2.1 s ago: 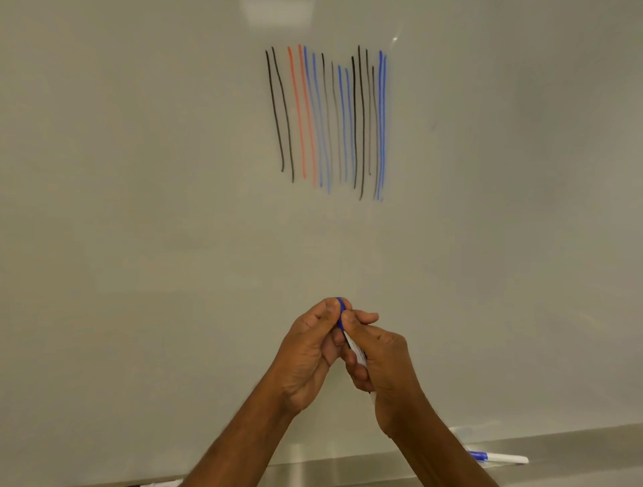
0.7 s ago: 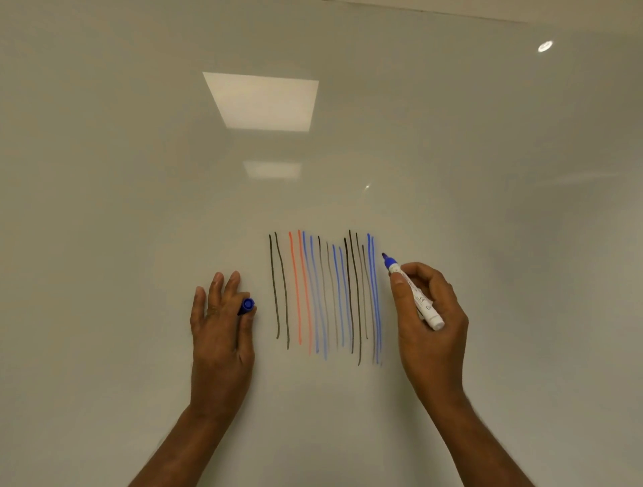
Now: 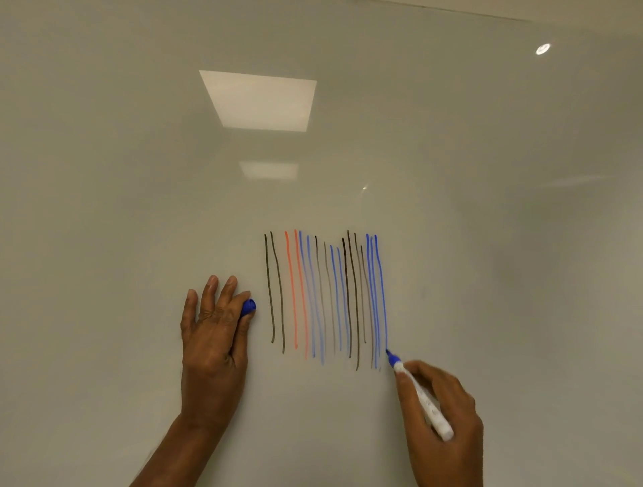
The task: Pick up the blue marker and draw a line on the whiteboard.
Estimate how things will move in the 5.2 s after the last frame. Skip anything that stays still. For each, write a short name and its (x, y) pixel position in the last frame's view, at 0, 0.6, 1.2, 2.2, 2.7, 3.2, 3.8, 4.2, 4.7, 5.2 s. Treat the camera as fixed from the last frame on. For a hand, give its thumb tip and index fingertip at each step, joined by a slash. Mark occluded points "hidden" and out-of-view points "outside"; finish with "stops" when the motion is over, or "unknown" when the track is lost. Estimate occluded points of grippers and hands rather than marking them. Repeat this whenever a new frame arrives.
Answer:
blue marker with printed label: (421, 396) (408, 274) (435, 446) outside outside outside outside outside outside outside
left hand: (249, 319)/(238, 290) (250, 320)/(239, 291) (249, 328)/(236, 299) (223, 468)/(245, 435) outside/(224, 483) outside outside outside outside outside
right hand: (400, 381)/(404, 373) (393, 268)/(399, 248) (412, 434)/(417, 407) outside outside outside outside outside outside outside

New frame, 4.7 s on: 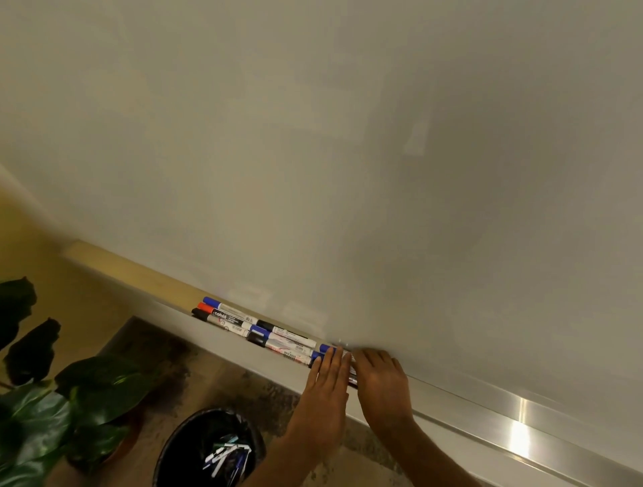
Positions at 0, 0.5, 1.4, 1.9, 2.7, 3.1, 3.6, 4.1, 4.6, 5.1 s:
left hand: (348, 393)/(344, 350) (352, 391)/(337, 359) (506, 467)/(466, 399) outside/(602, 458) outside outside outside outside unknown
right hand: (356, 396)/(355, 367) (376, 392)/(378, 369) (523, 477)/(541, 434) outside outside outside outside unknown

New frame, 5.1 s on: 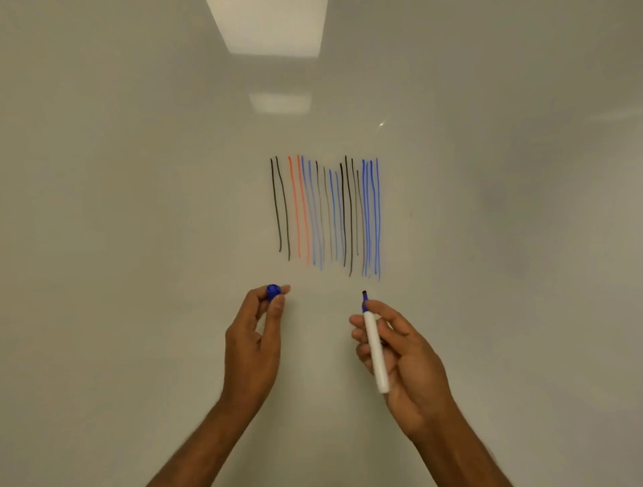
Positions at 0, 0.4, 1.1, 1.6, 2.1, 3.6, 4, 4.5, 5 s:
blue marker with plain white barrel: (375, 343) (408, 275) (405, 181) (404, 287) (401, 216) (266, 380) (227, 415) outside outside
left hand: (277, 300)/(284, 288) (258, 263)/(245, 231) (259, 236)/(254, 215) (260, 236)/(254, 210) (261, 237)/(256, 218) (234, 357)/(244, 341) (192, 396)/(206, 374) outside/(108, 485) outside
right hand: (373, 325)/(360, 309) (413, 256)/(388, 248) (394, 169)/(393, 163) (389, 275)/(393, 266) (389, 208)/(393, 190) (264, 374)/(253, 359) (223, 412)/(215, 400) outside outside

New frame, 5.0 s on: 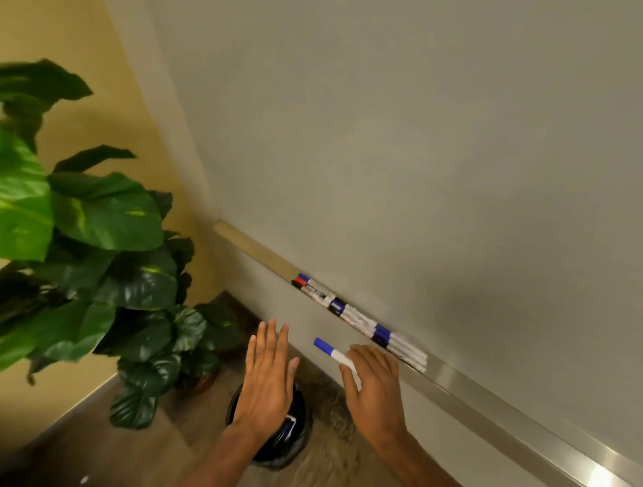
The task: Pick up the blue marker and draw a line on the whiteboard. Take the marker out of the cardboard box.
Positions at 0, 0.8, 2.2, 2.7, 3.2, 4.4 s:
blue marker with plain white barrel: (342, 359) (257, 386) hidden hidden hidden hidden
left hand: (293, 358)/(281, 325) (224, 374)/(215, 349) (476, 411)/(449, 350) outside outside unknown
right hand: (345, 368)/(347, 355) (263, 376)/(269, 368) (500, 424)/(533, 377) outside outside unknown

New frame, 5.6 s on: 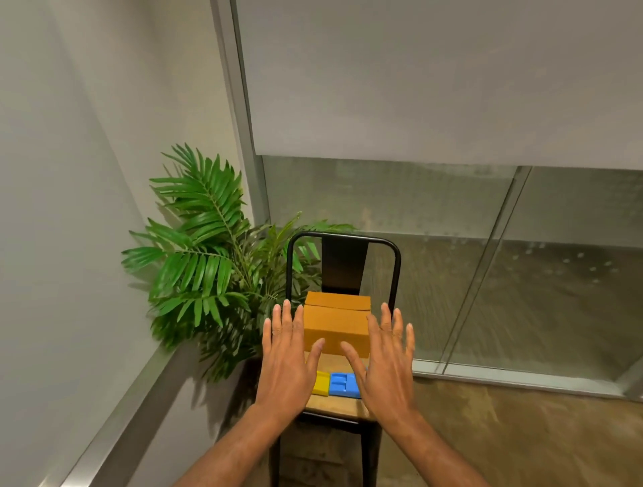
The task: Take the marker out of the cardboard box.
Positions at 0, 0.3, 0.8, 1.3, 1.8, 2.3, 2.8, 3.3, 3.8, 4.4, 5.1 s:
left hand: (321, 339)/(298, 306) (327, 311)/(308, 285) (314, 289)/(305, 271) (318, 301)/(308, 291) (310, 289)/(302, 287) (327, 297)/(329, 301) (328, 321)/(326, 309) (333, 320)/(323, 296) (306, 303)/(320, 278) (307, 305)/(325, 280) (330, 313)/(321, 278)
right hand: (347, 343)/(371, 314) (356, 317)/(375, 296) (341, 292)/(360, 277) (343, 314)/(366, 293) (353, 312)/(364, 291) (343, 317)/(338, 315) (338, 319)/(338, 313) (332, 316)/(343, 284) (333, 321)/(344, 287) (359, 314)/(357, 285) (342, 309)/(356, 295)

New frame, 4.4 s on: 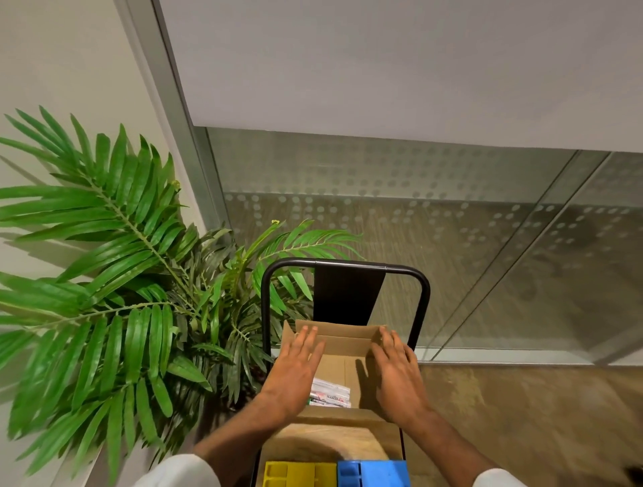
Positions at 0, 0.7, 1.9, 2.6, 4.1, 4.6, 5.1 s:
bunch of blue and green markers: (327, 394) (327, 394) (327, 394) (328, 395) (316, 385) (329, 372) (338, 343)
left hand: (297, 372)/(322, 332) (335, 387)/(315, 328) (322, 376)/(314, 336) (315, 380)/(310, 341) (309, 378)/(306, 342) (306, 377)/(305, 343) (305, 367)/(292, 334)
right hand: (376, 385)/(370, 339) (354, 387)/(367, 349) (344, 384)/(357, 361) (329, 401)/(332, 370) (315, 396)/(317, 376) (330, 385)/(329, 367) (344, 360)/(344, 332)

